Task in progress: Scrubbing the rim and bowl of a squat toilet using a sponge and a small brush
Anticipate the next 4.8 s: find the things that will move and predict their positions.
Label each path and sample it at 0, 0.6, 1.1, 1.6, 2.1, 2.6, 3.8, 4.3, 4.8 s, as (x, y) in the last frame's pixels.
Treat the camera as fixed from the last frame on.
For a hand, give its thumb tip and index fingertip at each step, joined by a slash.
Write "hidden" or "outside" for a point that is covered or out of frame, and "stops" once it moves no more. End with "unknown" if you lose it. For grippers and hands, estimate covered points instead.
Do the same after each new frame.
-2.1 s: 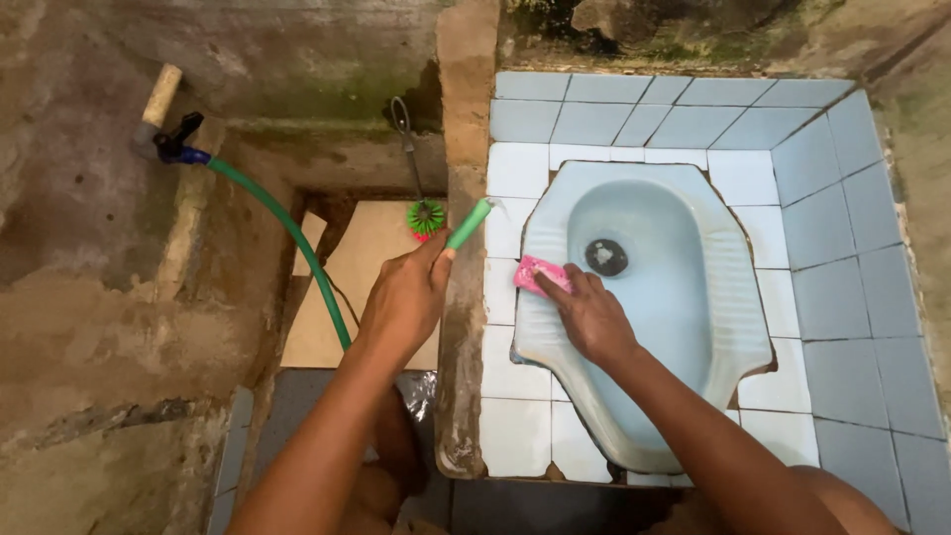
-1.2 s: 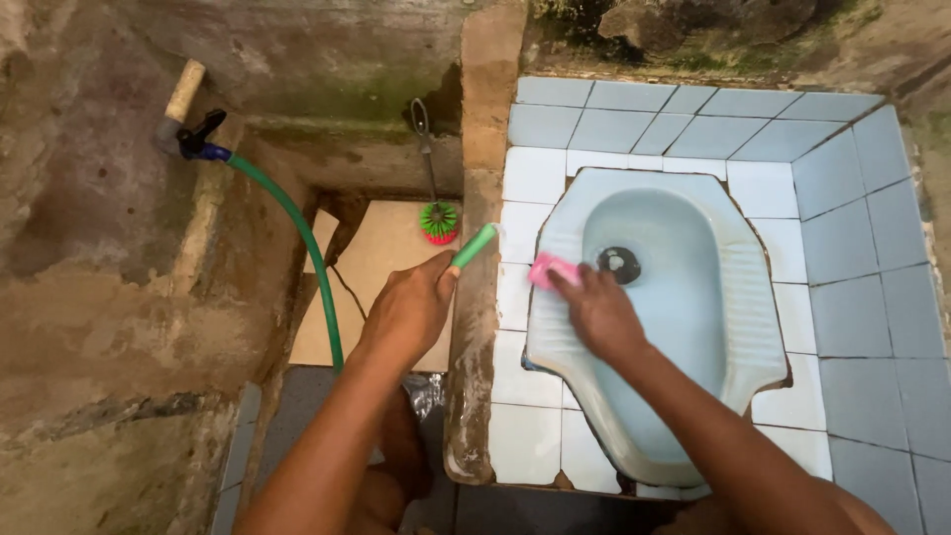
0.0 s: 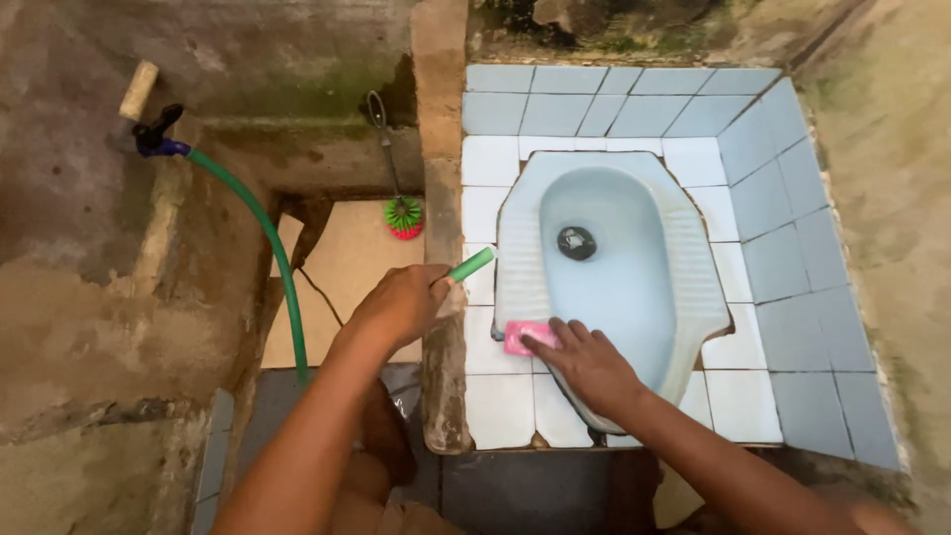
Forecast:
green water hose: (471, 265) (499, 264) (484, 270) (471, 271) (474, 256) (472, 248) (464, 237) stops
pink scrubbing sponge: (530, 337) (548, 356) (547, 367) (542, 354) (527, 340) (529, 316) (504, 332) (509, 318) (517, 314)
left hand: (445, 287)/(452, 286) (473, 284)/(482, 282) (458, 290)/(466, 289) (440, 288)/(452, 291) (450, 280)/(459, 274) (449, 276)/(457, 265) (442, 267)/(453, 261) (437, 261)/(446, 254) (444, 258)/(452, 250)
right hand: (565, 365)/(526, 343) (583, 385)/(543, 359) (580, 386)/(541, 369) (577, 374)/(533, 352) (562, 364)/(523, 343) (556, 346)/(524, 317) (538, 351)/(499, 333) (538, 342)/(504, 319) (544, 341)/(512, 314)

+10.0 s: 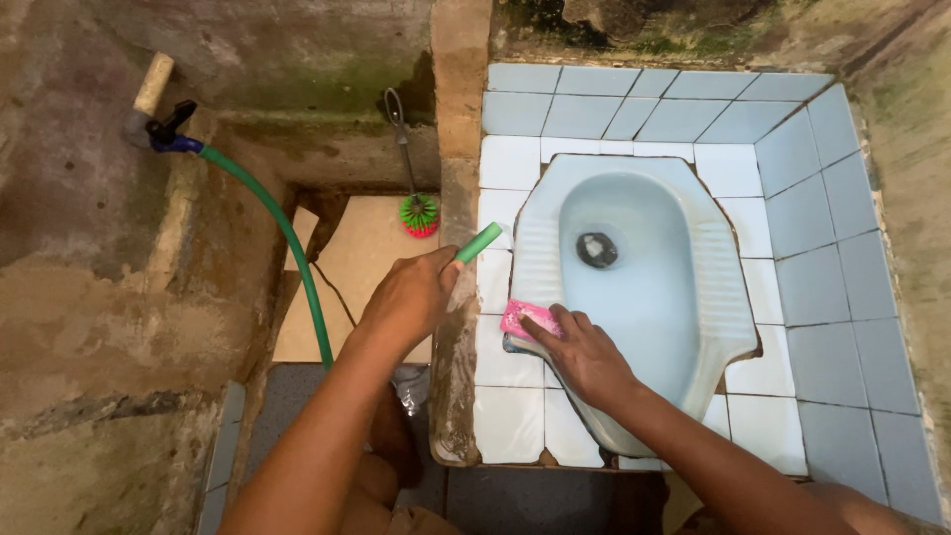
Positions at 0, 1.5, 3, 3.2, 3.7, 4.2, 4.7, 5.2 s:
green water hose: (477, 242) (476, 242) (477, 244) (478, 244) (483, 247) (490, 258) (496, 280) (499, 285)
pink scrubbing sponge: (528, 320) (528, 320) (527, 320) (528, 320) (530, 322) (537, 335) (541, 345) (540, 347)
left hand: (454, 269)/(463, 257) (452, 270)/(462, 257) (453, 270)/(465, 261) (455, 272)/(463, 260) (459, 274)/(468, 264) (462, 288)/(473, 279) (464, 306)/(478, 302) (466, 309)/(482, 303)
right hand: (553, 349)/(524, 319) (552, 351)/(524, 320) (552, 348)/(523, 318) (553, 349)/(523, 317) (554, 351)/(526, 321) (566, 364)/(532, 333) (572, 376)/(538, 343) (571, 380)/(538, 346)

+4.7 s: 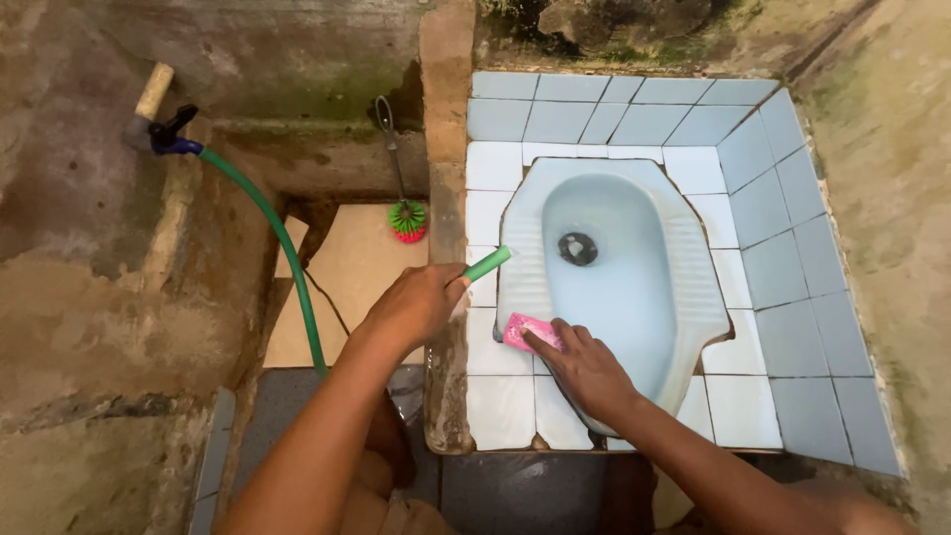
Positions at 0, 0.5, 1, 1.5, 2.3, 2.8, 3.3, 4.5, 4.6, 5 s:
green water hose: (487, 263) (491, 267) (499, 272) (512, 288) (517, 292) (504, 271) (494, 236) (481, 227) (484, 242) (497, 267)
pink scrubbing sponge: (530, 334) (530, 336) (534, 340) (550, 356) (554, 358) (540, 336) (521, 300) (517, 229) (518, 237) (522, 305)
left hand: (458, 286)/(471, 286) (461, 289)/(475, 287) (469, 295)/(482, 289) (484, 307)/(498, 302) (489, 311)/(503, 304) (475, 294)/(490, 284) (470, 260)/(477, 249) (462, 252)/(466, 245) (461, 261)/(469, 262) (472, 283)/(479, 297)
right hand: (561, 363)/(527, 332) (559, 366)/(527, 335) (559, 370)/(530, 339) (577, 386)/(543, 354) (582, 389)/(548, 357) (566, 368)/(534, 333) (546, 328)/(516, 297) (531, 258)/(512, 230) (533, 268)/(512, 243) (548, 330)/(518, 304)

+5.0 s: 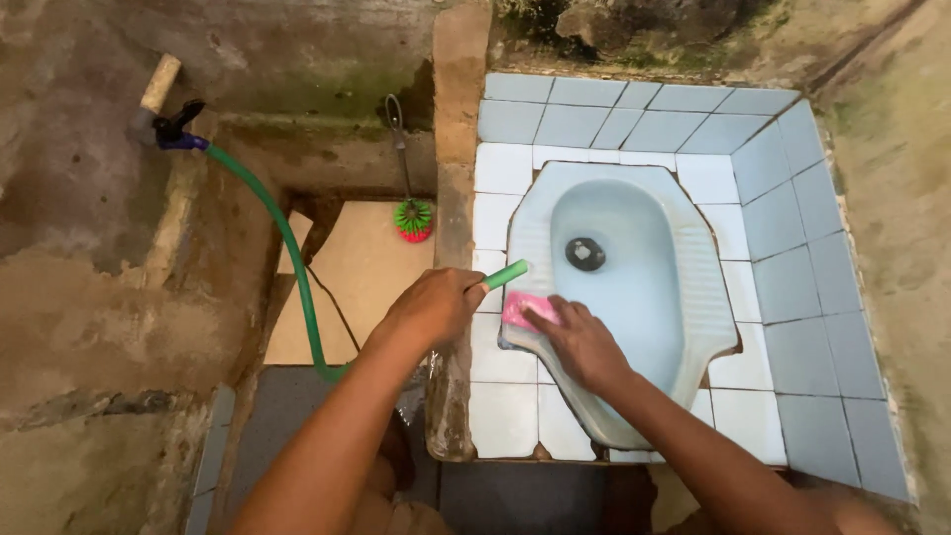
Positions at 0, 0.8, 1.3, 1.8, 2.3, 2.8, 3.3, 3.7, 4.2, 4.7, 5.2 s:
green water hose: (505, 275) (517, 285) (494, 274) (487, 267) (492, 276) (485, 275) (476, 262) (467, 254) (471, 264) (490, 290) (491, 303)
pink scrubbing sponge: (528, 311) (529, 344) (510, 313) (511, 314) (530, 344) (513, 318) (516, 247) (512, 241) (494, 296) (494, 333) (498, 340)
left hand: (479, 291)/(486, 305) (495, 296)/(476, 329) (476, 286)/(465, 317) (472, 281)/(467, 297) (474, 290)/(478, 296) (467, 291)/(471, 305) (459, 278)/(463, 287) (449, 271)/(455, 278) (454, 279)/(458, 280) (475, 306)/(475, 304) (480, 323)/(478, 319)
right hand: (553, 338)/(523, 310) (559, 370)/(525, 345) (535, 337)/(505, 311) (536, 340)/(504, 312) (558, 366)/(526, 343) (540, 342)/(506, 318) (530, 276)/(512, 248) (528, 270)/(508, 241) (518, 320)/(487, 295) (526, 351)/(488, 332) (530, 358)/(490, 342)

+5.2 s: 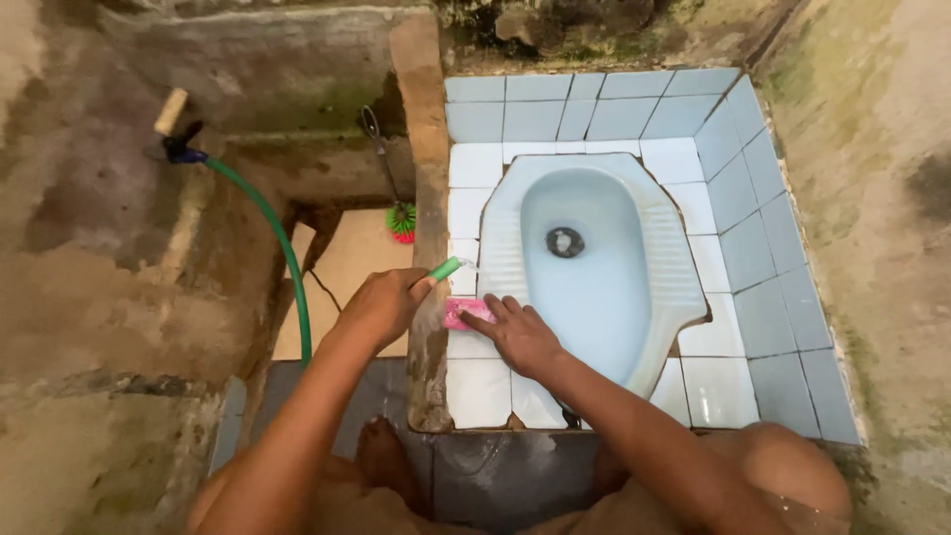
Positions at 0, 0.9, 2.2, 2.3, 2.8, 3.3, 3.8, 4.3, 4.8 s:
green water hose: (444, 269) (434, 237) (469, 256) (471, 256) (463, 258) (449, 259) (435, 246) (436, 260) (427, 265)
pink scrubbing sponge: (470, 315) (476, 250) (472, 315) (473, 319) (475, 294) (481, 292) (473, 248) (456, 319) (472, 273)
left hand: (431, 286)/(435, 286) (417, 252)/(428, 254) (453, 268)/(464, 272) (456, 265)/(467, 270) (447, 270)/(456, 271) (432, 271)/(442, 274) (417, 260)/(430, 269) (419, 273)/(431, 281) (408, 280)/(423, 288)
right hand: (500, 331)/(462, 317) (489, 279)/(470, 255) (487, 346)/(469, 318) (487, 351)/(471, 321) (483, 320)/(469, 295) (492, 322)/(480, 292) (479, 284)/(475, 259) (474, 348)/(455, 322) (481, 304)/(473, 283)

